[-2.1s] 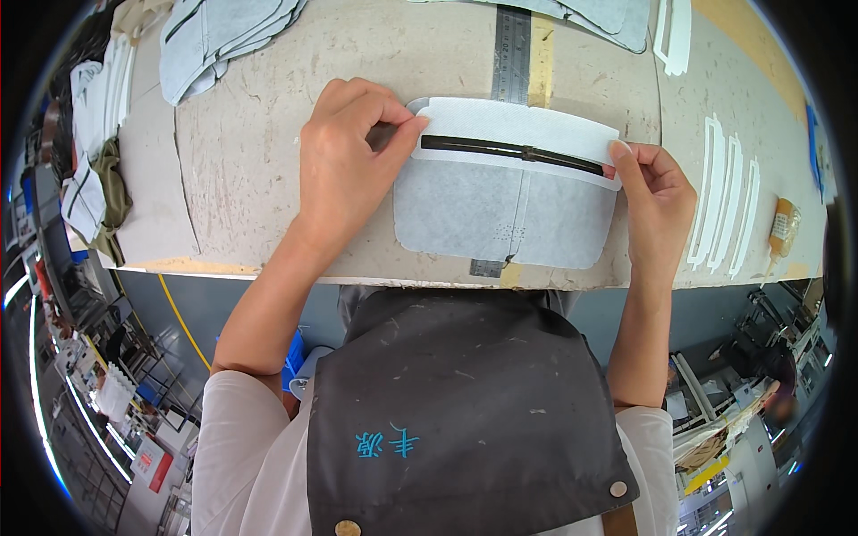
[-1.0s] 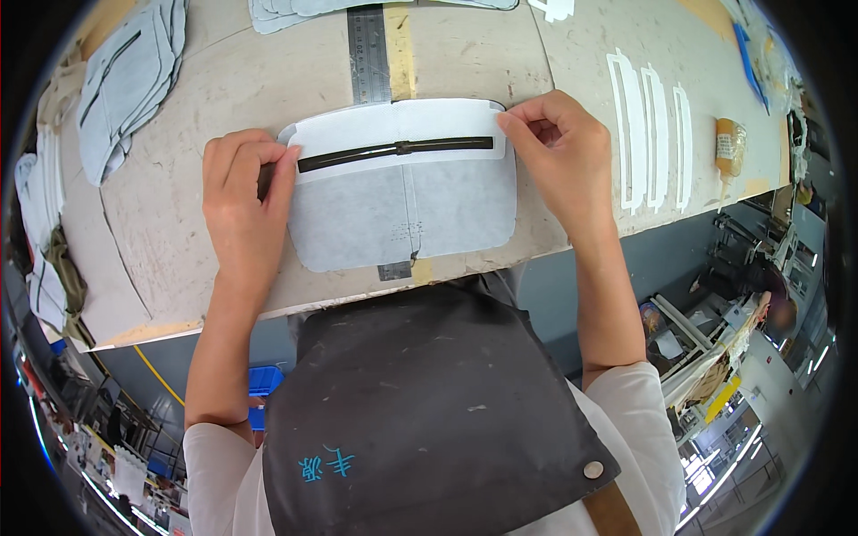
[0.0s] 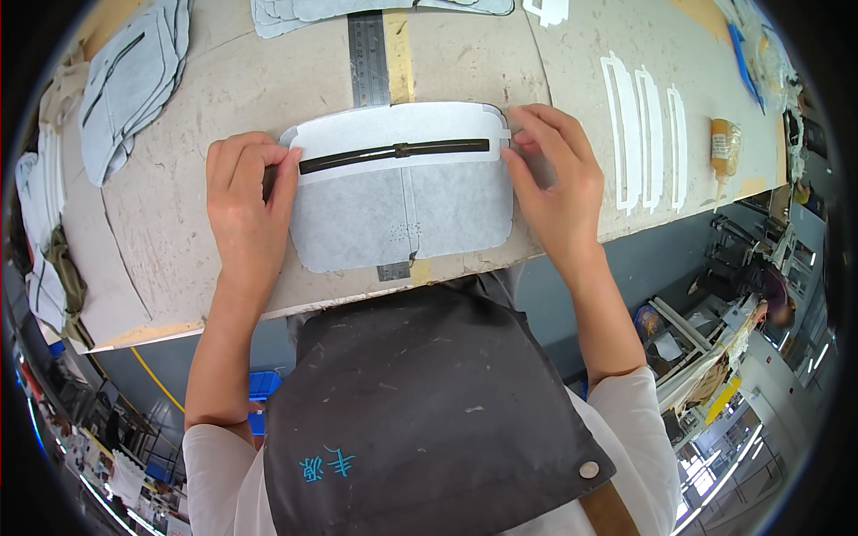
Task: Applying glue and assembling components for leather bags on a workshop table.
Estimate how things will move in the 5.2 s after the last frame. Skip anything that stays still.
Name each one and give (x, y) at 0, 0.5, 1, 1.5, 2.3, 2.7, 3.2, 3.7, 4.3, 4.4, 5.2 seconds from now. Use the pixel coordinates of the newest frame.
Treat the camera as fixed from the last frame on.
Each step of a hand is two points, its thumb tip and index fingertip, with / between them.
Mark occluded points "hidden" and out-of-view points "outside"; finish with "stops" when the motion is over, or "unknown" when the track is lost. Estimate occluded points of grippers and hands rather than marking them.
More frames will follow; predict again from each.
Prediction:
right hand: (512, 149)/(509, 128) (515, 177)/(500, 145) (524, 184)/(512, 146) (517, 174)/(510, 145) (494, 188)/(477, 162) (495, 190)/(477, 162) (450, 190)/(430, 167) (451, 193)/(428, 166) (462, 199)/(436, 169) (467, 201)/(440, 172) (504, 209)/(490, 175)

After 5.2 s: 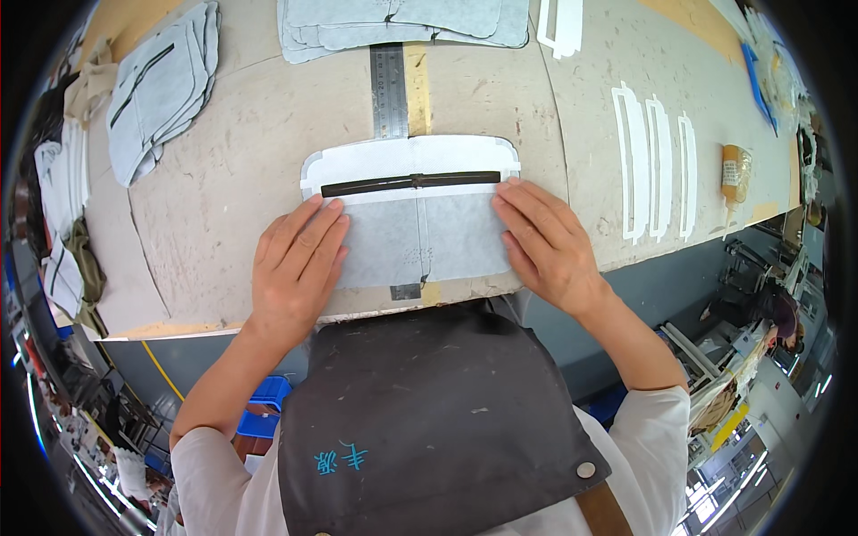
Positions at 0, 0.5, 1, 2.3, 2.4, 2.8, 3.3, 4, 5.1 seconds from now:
left hand: (331, 249)/(340, 219) (325, 249)/(337, 221) (410, 175)/(419, 132) (460, 137)/(431, 142) (458, 138)/(430, 142) (454, 127)/(424, 126) (452, 130)/(425, 135) (429, 136)/(410, 134) (424, 138)/(410, 131)
right hand: (513, 234)/(499, 201) (509, 230)/(509, 191) (501, 144)/(495, 120) (504, 189)/(501, 174) (501, 195)/(495, 177) (501, 195)/(494, 175) (497, 202)/(485, 169) (500, 204)/(480, 169) (451, 204)/(420, 171)

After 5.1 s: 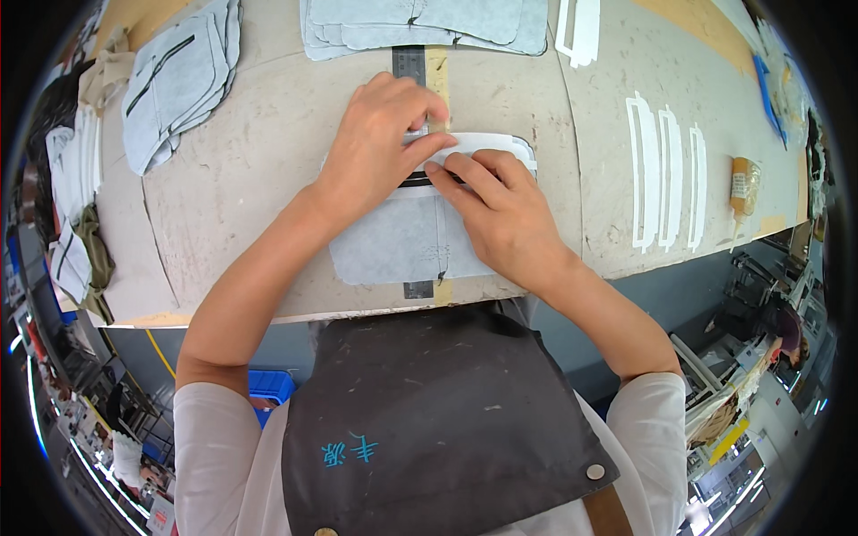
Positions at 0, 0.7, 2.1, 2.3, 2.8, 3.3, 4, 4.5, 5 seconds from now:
left hand: (443, 140)/(429, 132) (385, 151)/(377, 140) (384, 146)/(375, 146) (383, 142)/(375, 141) (422, 227)/(434, 161) (407, 247)/(412, 164) (345, 255)/(352, 193) (330, 253)/(341, 204) (401, 190)/(414, 154)
right hand: (466, 206)/(437, 173) (475, 203)/(419, 179) (471, 204)/(414, 180) (472, 204)/(415, 180) (476, 200)/(442, 158) (471, 217)/(460, 154) (510, 228)/(509, 158) (536, 229)/(527, 178) (526, 216)/(520, 185)

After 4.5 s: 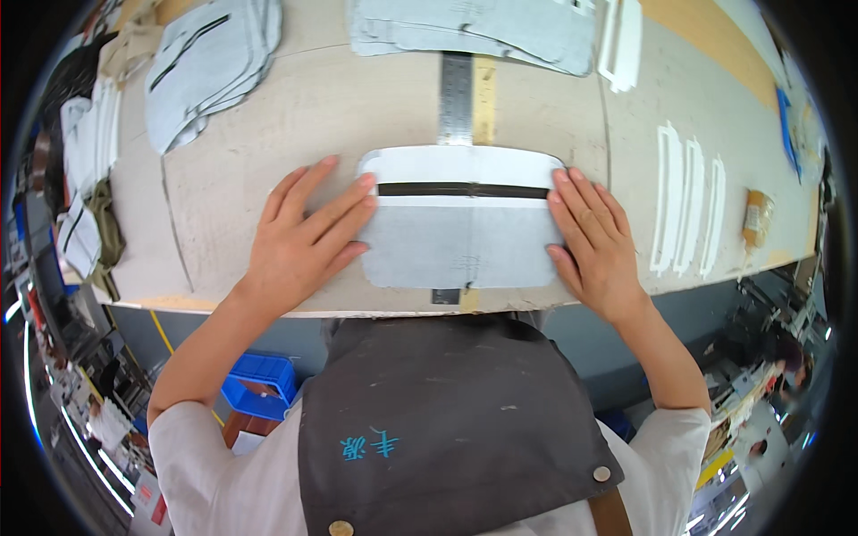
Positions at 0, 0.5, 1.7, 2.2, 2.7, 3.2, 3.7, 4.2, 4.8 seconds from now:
left hand: (353, 250)/(369, 203) (431, 194)/(449, 161) (496, 178)/(490, 174) (493, 175)/(490, 173) (494, 175)/(491, 171) (470, 166)/(460, 166) (366, 182)/(369, 181) (367, 177)/(372, 172) (434, 240)/(438, 167)
right hand: (557, 243)/(554, 193) (549, 229)/(547, 200) (546, 205)/(544, 168) (545, 203)/(544, 170) (545, 205)/(545, 175) (546, 198)/(545, 173) (572, 184)/(573, 162) (574, 184)/(575, 162) (492, 219)/(493, 154)

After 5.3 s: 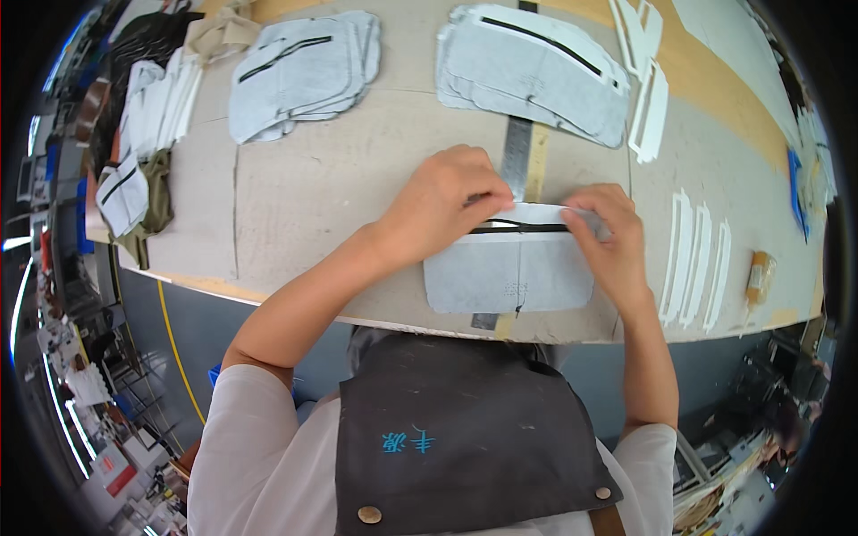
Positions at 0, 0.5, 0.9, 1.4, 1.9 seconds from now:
grey zipper panel with white reinforcement strip: (509, 257) (535, 75) (543, 77) stops
plain grey zipper panel: (291, 74) (290, 75) (463, 165) (520, 238) (519, 247)
left hand: (489, 198)/(493, 187) (340, 91)/(336, 83) (486, 243)/(493, 214) (455, 192)/(438, 206) (442, 184)/(424, 207)
right hand: (569, 214)/(571, 191) (591, 56)/(589, 37) (530, 147)/(501, 148) (589, 216)/(571, 224) (605, 217)/(601, 237)

